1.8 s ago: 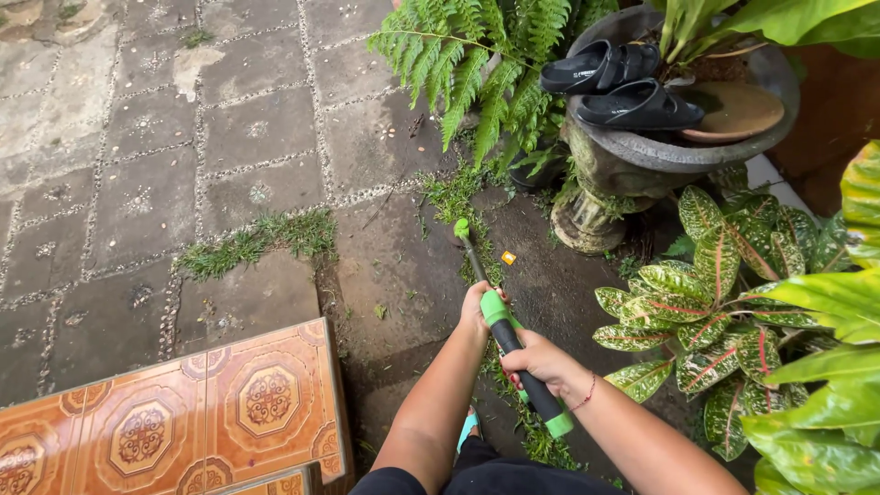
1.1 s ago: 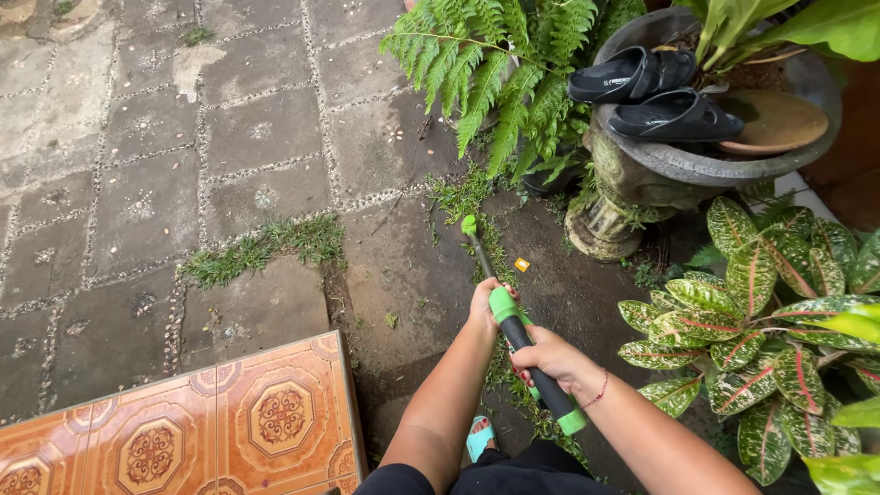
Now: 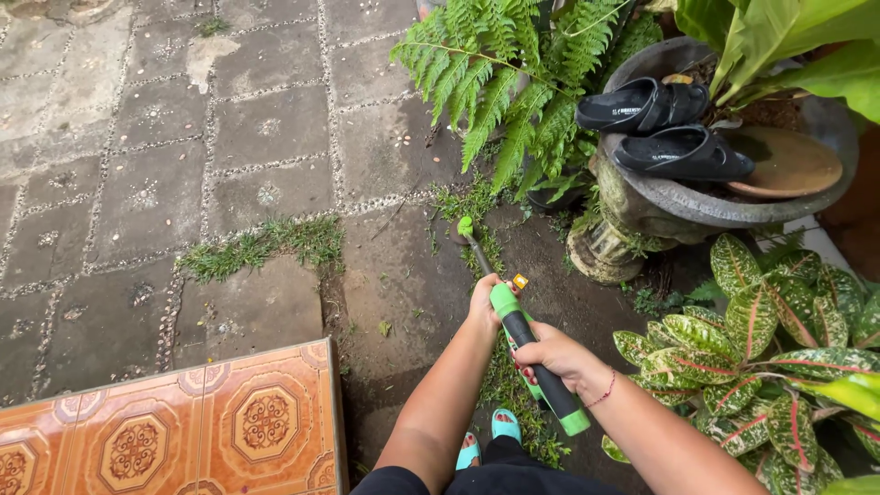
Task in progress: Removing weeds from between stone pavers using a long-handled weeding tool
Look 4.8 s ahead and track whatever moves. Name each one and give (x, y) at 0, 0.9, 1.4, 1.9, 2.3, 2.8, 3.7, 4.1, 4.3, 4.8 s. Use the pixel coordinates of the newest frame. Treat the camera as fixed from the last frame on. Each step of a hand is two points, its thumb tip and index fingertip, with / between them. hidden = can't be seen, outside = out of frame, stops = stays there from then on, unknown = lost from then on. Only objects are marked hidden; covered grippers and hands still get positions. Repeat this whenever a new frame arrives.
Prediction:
green and black long-handled weeding tool: (505, 302) (509, 278) (502, 288) (507, 289) (514, 290) (515, 289) (519, 284) (525, 282) (526, 278) (491, 272)
left hand: (509, 284)/(505, 280) (511, 265)/(508, 262) (503, 273)/(500, 268) (507, 275)/(503, 270) (514, 275)/(511, 270) (514, 274)/(511, 269) (517, 270)/(514, 265) (520, 269)/(518, 264) (522, 264)/(521, 261) (493, 256)/(489, 252)
right hand: (517, 365)/(506, 341) (522, 332)/(511, 311) (518, 344)/(505, 321) (520, 344)/(511, 323) (528, 345)/(521, 325) (533, 344)/(521, 322) (539, 334)/(529, 314) (544, 331)/(533, 312) (545, 331)/(533, 310) (509, 322)/(496, 302)

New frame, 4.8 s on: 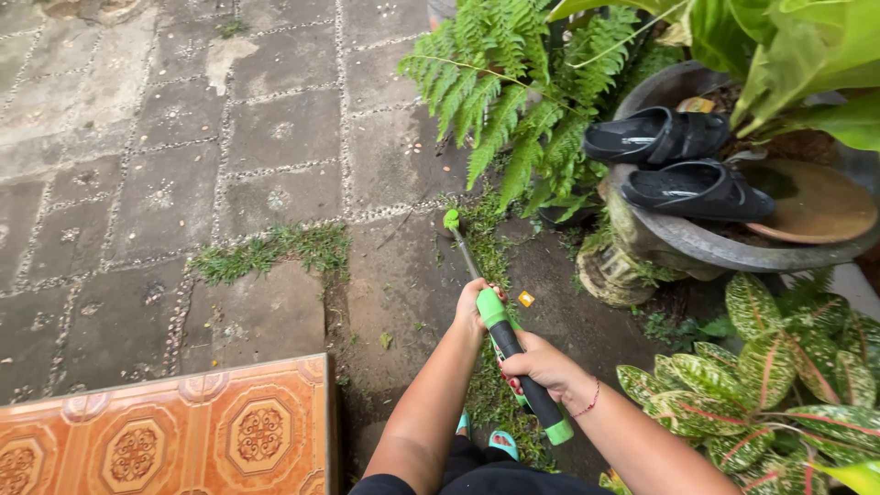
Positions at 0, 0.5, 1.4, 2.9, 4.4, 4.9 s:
green and black long-handled weeding tool: (491, 309) (460, 294) (475, 291) (497, 284) (460, 282) (475, 283)
left hand: (495, 289)/(492, 283) (465, 277)/(464, 272) (482, 276)/(480, 269) (504, 269)/(503, 263) (468, 266)/(466, 262) (478, 268)/(474, 264)
right hand: (504, 373)/(493, 348) (465, 353)/(457, 330) (478, 348)/(473, 328) (494, 341)/(491, 314) (466, 336)/(458, 313) (482, 335)/(477, 317)

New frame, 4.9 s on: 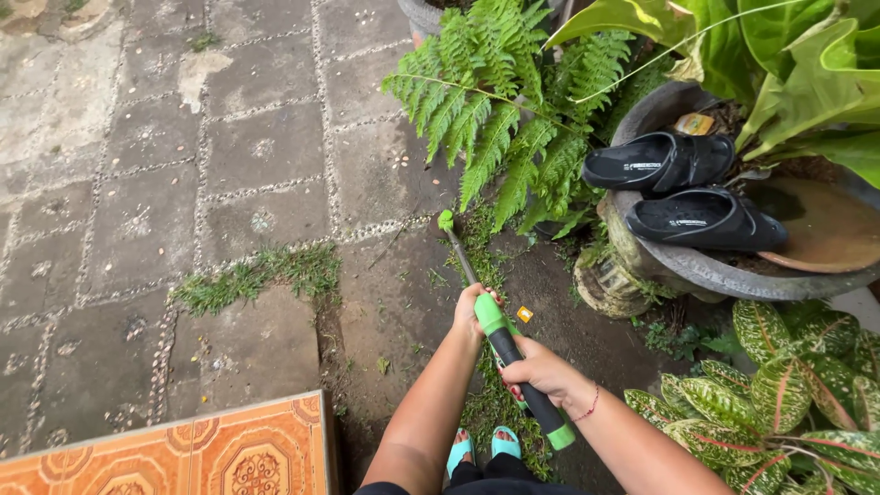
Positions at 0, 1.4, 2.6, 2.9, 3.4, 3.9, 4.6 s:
green and black long-handled weeding tool: (490, 315) (489, 303) (493, 302) (501, 302) (520, 300) (532, 299) (504, 301)
left hand: (489, 294)/(484, 290) (490, 284)/(486, 281) (492, 284)/(486, 280) (498, 281)/(494, 280) (519, 281)/(514, 278) (532, 280)/(530, 276) (503, 277)/(501, 272)
right hand: (505, 377)/(498, 356) (505, 366)/(496, 342) (512, 363)/(503, 342) (518, 362)/(509, 341) (534, 362)/(524, 338) (540, 362)/(530, 336) (521, 374)/(508, 339)

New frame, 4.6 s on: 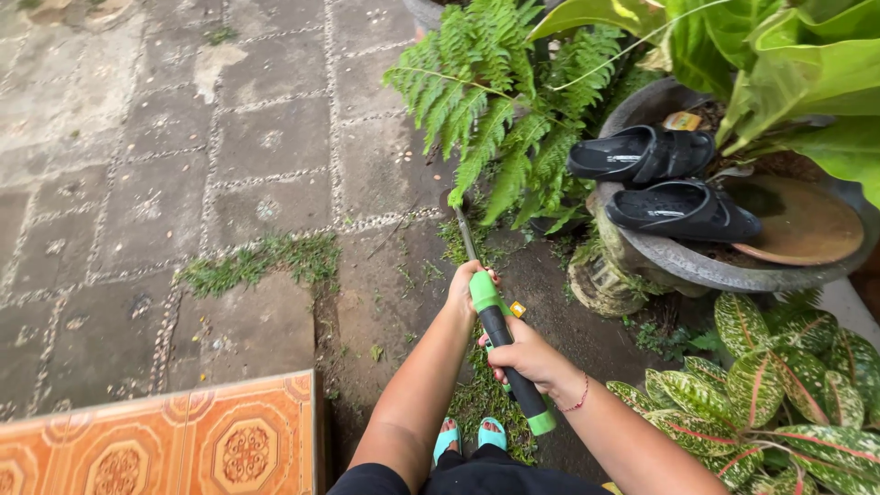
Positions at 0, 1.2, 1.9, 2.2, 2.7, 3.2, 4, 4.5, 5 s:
green and black long-handled weeding tool: (484, 293) (511, 310) (507, 296) (481, 288) (410, 291) (350, 315) (320, 317) (302, 328) (295, 326)
left hand: (488, 272)/(486, 267) (513, 290)/(512, 289) (510, 278)/(509, 276) (486, 267)/(485, 263) (410, 269)/(407, 265) (354, 294)/(351, 293) (328, 299)/(325, 297) (311, 309)/(308, 308) (304, 309)/(302, 307)
right hand: (490, 361)/(482, 328) (517, 374)/(512, 346) (510, 358)/(503, 327) (485, 351)/(476, 318) (434, 355)/(417, 330) (368, 371)/(354, 352) (333, 367)/(321, 349) (315, 377)/(304, 363) (310, 372)/(300, 357)

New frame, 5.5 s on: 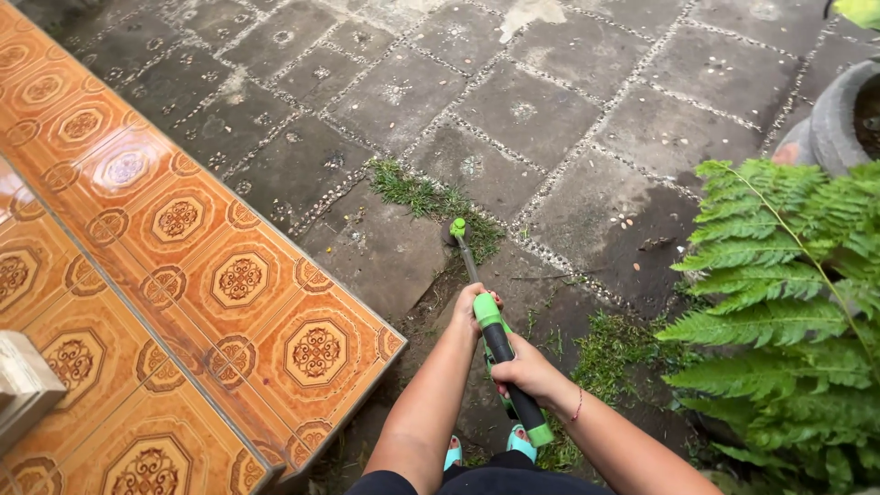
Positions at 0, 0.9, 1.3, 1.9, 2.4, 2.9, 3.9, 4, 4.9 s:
green and black long-handled weeding tool: (487, 311) (515, 292) (521, 292) (520, 284) (502, 275) (472, 284) (484, 294) (487, 296) (474, 284)
left hand: (491, 294)/(489, 291) (506, 276)/(506, 276) (513, 277)/(511, 277) (508, 264)/(526, 270) (498, 259)/(505, 269) (478, 267)/(485, 277) (496, 265)/(497, 266) (485, 252)/(489, 268) (475, 238)/(467, 244)
right hand: (489, 375)/(488, 344) (541, 355)/(530, 329) (550, 353)/(540, 331) (532, 335)/(537, 322) (493, 317)/(495, 306) (462, 316)/(463, 315) (476, 343)/(479, 324) (479, 339)/(485, 325) (497, 348)/(486, 325)

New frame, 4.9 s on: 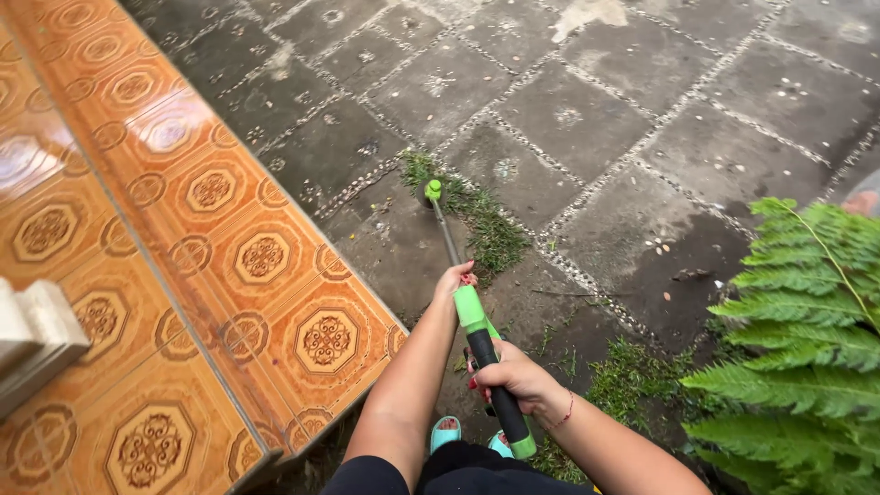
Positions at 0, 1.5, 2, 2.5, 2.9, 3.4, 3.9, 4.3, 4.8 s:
green and black long-handled weeding tool: (469, 307) (438, 219) (452, 212) (465, 211) (468, 204) (469, 196) (471, 194) (460, 187) (461, 185)
left hand: (480, 256)/(471, 260) (440, 201)/(439, 210) (449, 196)/(457, 202) (458, 194)/(468, 200) (461, 192)/(468, 196) (464, 186)/(470, 190) (466, 181)/(472, 185) (455, 170)/(463, 175) (458, 172)/(465, 176)
right hand: (476, 382)/(470, 355) (447, 257)/(440, 243) (463, 245)/(458, 233) (485, 243)/(474, 228) (487, 233)/(477, 220) (488, 221)/(479, 209) (482, 216)/(480, 211) (469, 208)/(469, 206) (472, 208)/(469, 201)

